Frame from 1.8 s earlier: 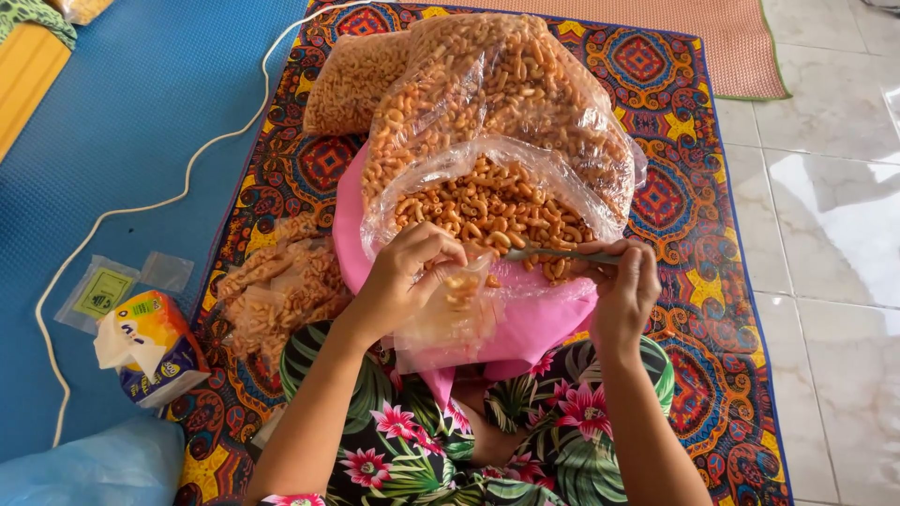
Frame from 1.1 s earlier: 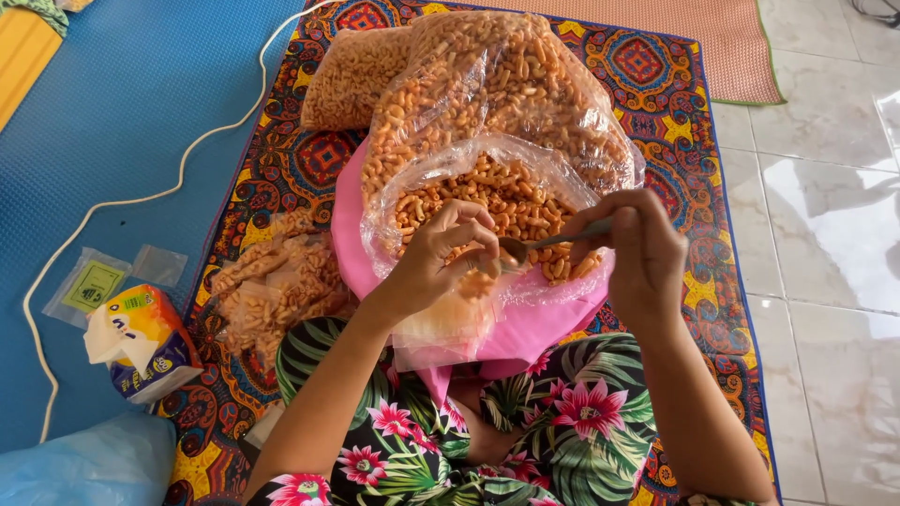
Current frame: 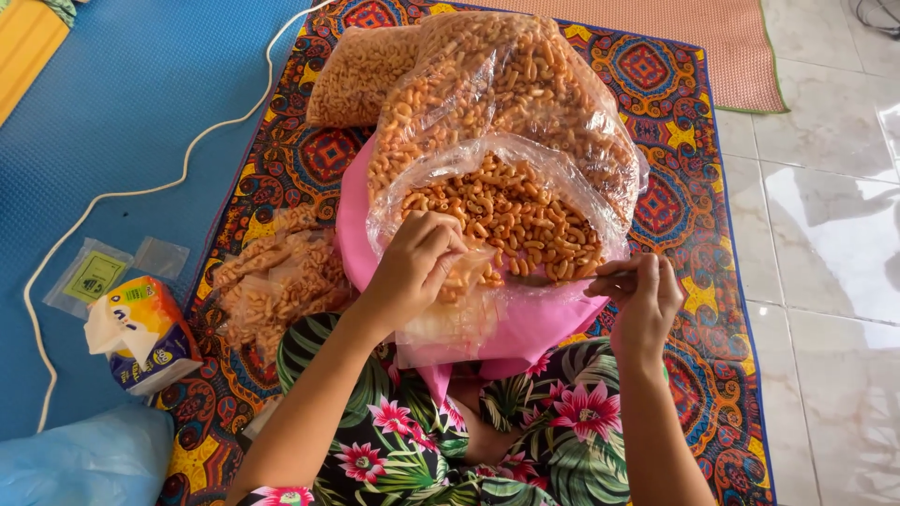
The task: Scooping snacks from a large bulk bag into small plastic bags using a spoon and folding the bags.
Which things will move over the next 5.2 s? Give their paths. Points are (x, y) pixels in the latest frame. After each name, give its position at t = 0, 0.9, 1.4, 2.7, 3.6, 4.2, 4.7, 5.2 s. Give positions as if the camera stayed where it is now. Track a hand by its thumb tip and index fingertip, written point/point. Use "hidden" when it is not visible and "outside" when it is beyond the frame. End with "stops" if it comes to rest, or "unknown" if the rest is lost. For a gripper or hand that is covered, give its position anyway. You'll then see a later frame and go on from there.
metal spoon: (574, 278) (589, 235) (541, 240) (550, 261) (556, 245) (543, 261) (592, 266) (543, 267)
small clear zip bag: (458, 278) (472, 283) (469, 282) (464, 273) (474, 287) (478, 292) (454, 279) (447, 282)
left hand: (456, 247)/(456, 254) (483, 257)/(485, 260) (485, 255)/(489, 258) (457, 251)/(459, 255) (482, 256)/(491, 260) (484, 262)/(492, 267) (448, 255)/(454, 258) (441, 253)/(445, 258)
right hand: (659, 257)/(628, 266) (705, 218)/(670, 219) (590, 208)/(566, 220) (627, 256)/(596, 257) (625, 218)/(594, 223) (617, 246)/(577, 248) (707, 252)/(669, 250) (605, 274)/(581, 276)

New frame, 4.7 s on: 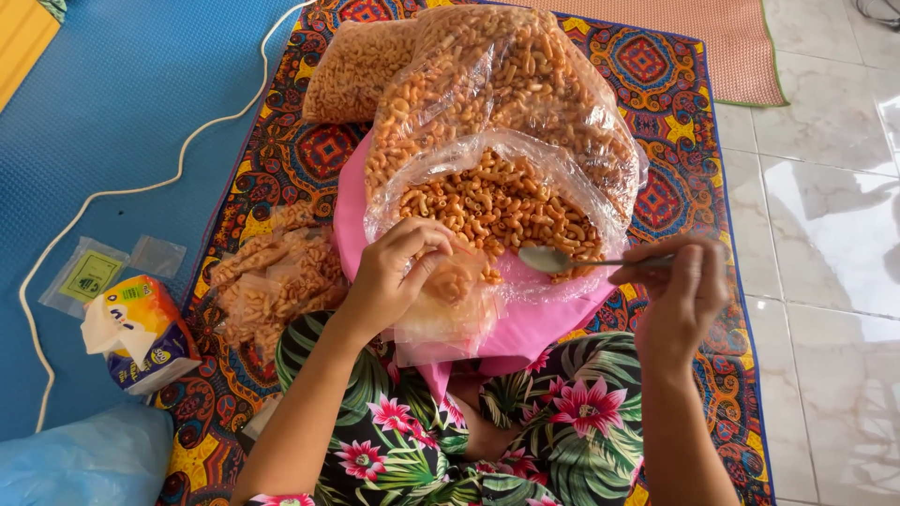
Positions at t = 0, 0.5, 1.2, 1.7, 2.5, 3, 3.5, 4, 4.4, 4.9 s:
metal spoon: (591, 261) (541, 263) (591, 245) (549, 246) (570, 271) (587, 268) (575, 242) (542, 247) (550, 259) hidden
small clear zip bag: (451, 275) (446, 279) (475, 284) (476, 281) (467, 270) (469, 277) (481, 280) (489, 275) (489, 285) (509, 309)
left hand: (445, 251)/(452, 254) (439, 250)/(442, 254) (486, 251)/(490, 254) (489, 253)/(495, 254) (462, 242)/(461, 251) (469, 247)/(471, 249) (491, 249)/(495, 252) (489, 254)/(492, 254) (491, 259)/(502, 258) (504, 288)/(511, 291)
right hand: (705, 247)/(667, 245) (603, 270)/(580, 272) (705, 239)/(675, 238) (633, 241)/(601, 237) (654, 273)/(627, 272) (676, 275)/(648, 269) (679, 221)/(643, 219) (610, 268)/(577, 252) (623, 278)/(581, 255) (544, 312)/(549, 299)

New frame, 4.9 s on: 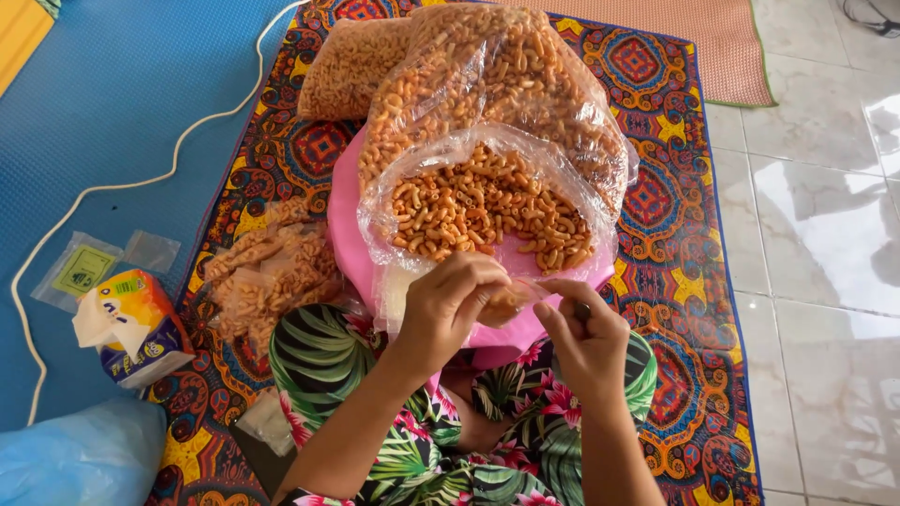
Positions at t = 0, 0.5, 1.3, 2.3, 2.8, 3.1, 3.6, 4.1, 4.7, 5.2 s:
metal spoon: hidden hidden hidden (560, 384) (578, 392) hidden hidden hidden hidden hidden
small clear zip bag: (505, 299) (508, 328) (512, 334) (223, 284) (283, 261) stops
small clear zip bag: hidden hidden hidden hidden hidden hidden hidden (468, 296) (506, 290) (489, 287)
left hand: (500, 279)/(507, 282) (535, 348)/(531, 320) (530, 349)/(532, 335) (199, 265)/(211, 261) (286, 257)/(269, 243) (434, 305)/(435, 297) (458, 312)/(452, 289) (452, 305)/(459, 298) (461, 294)/(458, 283) (493, 328)/(478, 276)
right hand: (539, 304)/(544, 291) (541, 327)/(545, 326) (544, 345)/(548, 342) (575, 333)/(562, 330) (593, 333)/(580, 330) (538, 325)/(532, 318) (495, 308)/(488, 300) (502, 298)/(494, 296) (548, 286)/(545, 284) (517, 295)/(519, 296)

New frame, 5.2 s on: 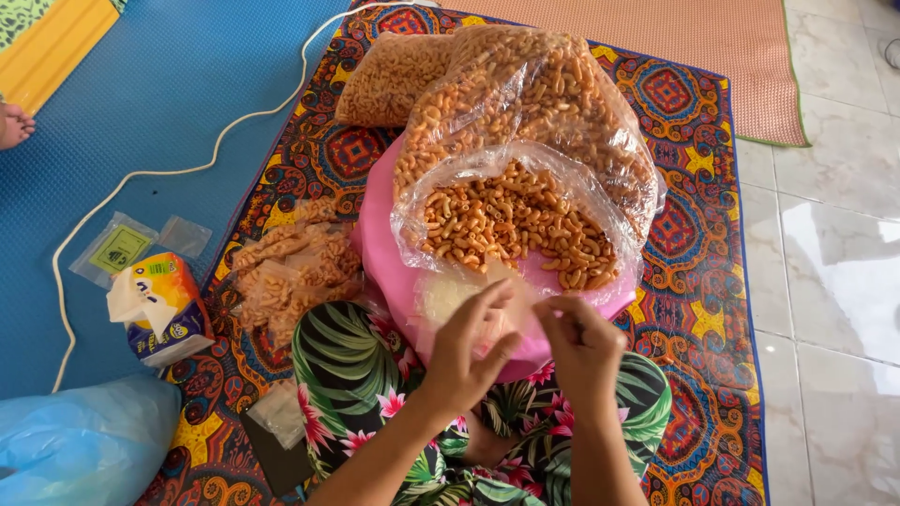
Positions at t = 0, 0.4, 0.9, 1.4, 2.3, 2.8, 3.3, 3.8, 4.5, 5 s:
metal spoon: hidden hidden (627, 377) hidden hidden hidden hidden hidden (587, 380) (556, 369)
small clear zip bag: (515, 297) (526, 331) (622, 326) (528, 399) (544, 328) (544, 329) (493, 350) (504, 354) (492, 345) (523, 377)
left hand: (519, 336)/(507, 284) (504, 328)/(516, 308) (468, 288)/(473, 251) (536, 400)/(523, 394) (533, 398)/(529, 368) (523, 381)/(523, 378) (519, 378)/(499, 378) (508, 360)/(495, 370) (488, 358)/(478, 368) (500, 364)/(490, 359)
right hand: (542, 307)/(544, 308) (556, 321)/(542, 319) (656, 332)/(656, 336) (548, 395)/(549, 391) (530, 379)/(540, 374) (526, 378)/(535, 368) (517, 382)/(512, 364) (517, 375)/(517, 354) (506, 371)/(503, 351) (528, 393)/(529, 366)

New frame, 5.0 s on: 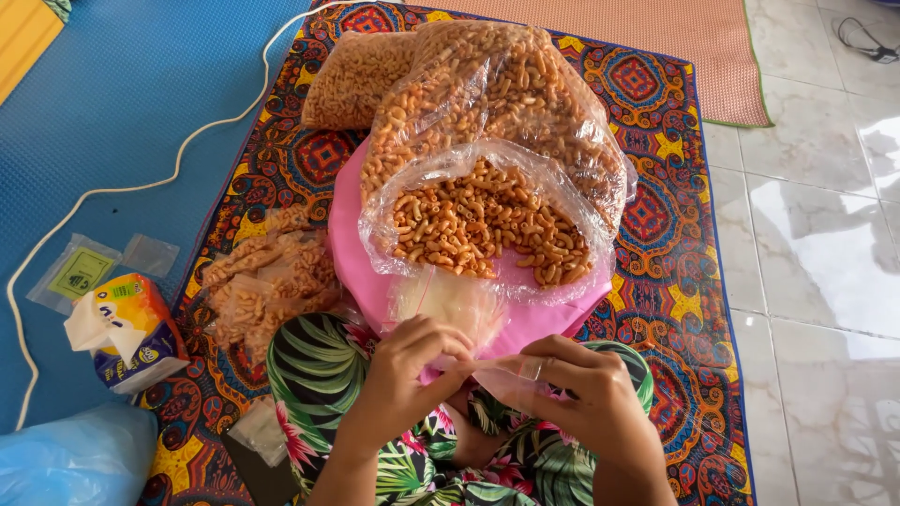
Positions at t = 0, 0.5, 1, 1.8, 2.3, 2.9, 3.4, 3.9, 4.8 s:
metal spoon: (534, 371) hidden hidden (606, 288) (537, 266) (583, 246) (583, 218) (552, 214) (551, 263)
small clear zip bag: (502, 381) (477, 410) (471, 396) (448, 363) (430, 327) (448, 281) (461, 269) (465, 263) (439, 258)
left hand: (478, 370)/(468, 365) (472, 405)/(492, 381) (486, 391)/(493, 379) (446, 355)/(469, 345) (424, 322)/(445, 310) (448, 249)/(467, 247) (457, 235)/(473, 246) (462, 224)/(451, 253) (430, 233)/(429, 256)
right hand: (508, 398)/(508, 370) (479, 419)/(468, 392) (497, 399)/(492, 386) (676, 286)/(653, 281) (588, 263)/(565, 271) (656, 244)/(637, 245) (662, 196)/(635, 198) (624, 202)/(596, 211) (627, 240)/(601, 254)

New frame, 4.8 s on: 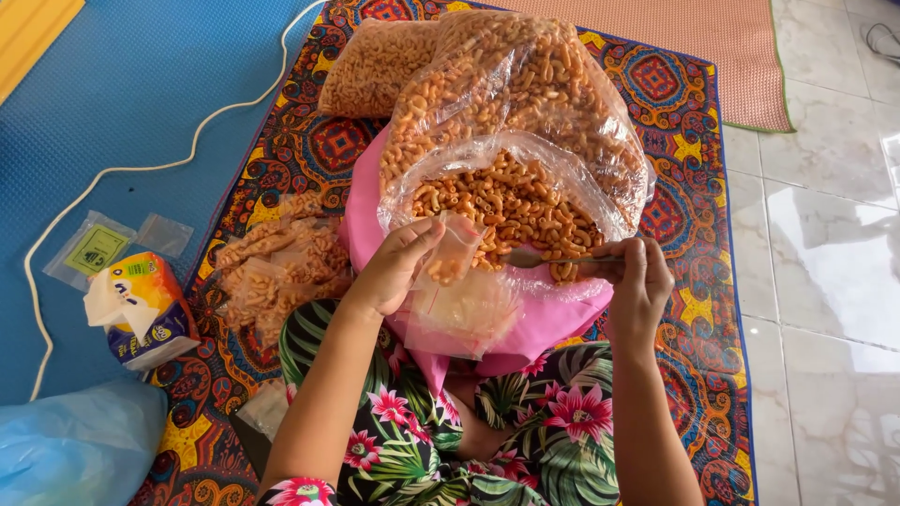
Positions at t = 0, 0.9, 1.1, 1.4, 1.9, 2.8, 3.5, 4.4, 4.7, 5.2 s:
metal spoon: (562, 260) (563, 244) (589, 226) (569, 222) (572, 222) (556, 254) (570, 222) (572, 230) (607, 238) (551, 258)
small clear zip bag: (451, 250) (461, 250) (470, 251) (484, 251) (479, 253) (450, 261) (486, 261) (485, 266) (467, 262) (450, 253)
left hand: (444, 225)/(442, 248) (452, 222)/(444, 256) (467, 221)/(462, 253) (474, 221)/(492, 238) (477, 223)/(493, 237) (450, 228)/(429, 263) (481, 225)/(495, 240) (485, 228)/(503, 235) (460, 225)/(481, 244) (437, 219)/(456, 248)
right hand: (640, 240)/(613, 253) (645, 250)/(616, 250) (695, 232)/(660, 229) (660, 215)/(618, 215) (689, 221)/(628, 210) (633, 258)/(600, 254) (674, 210)/(628, 206) (685, 220)/(631, 209) (732, 234)/(681, 226) (625, 256)/(589, 252)

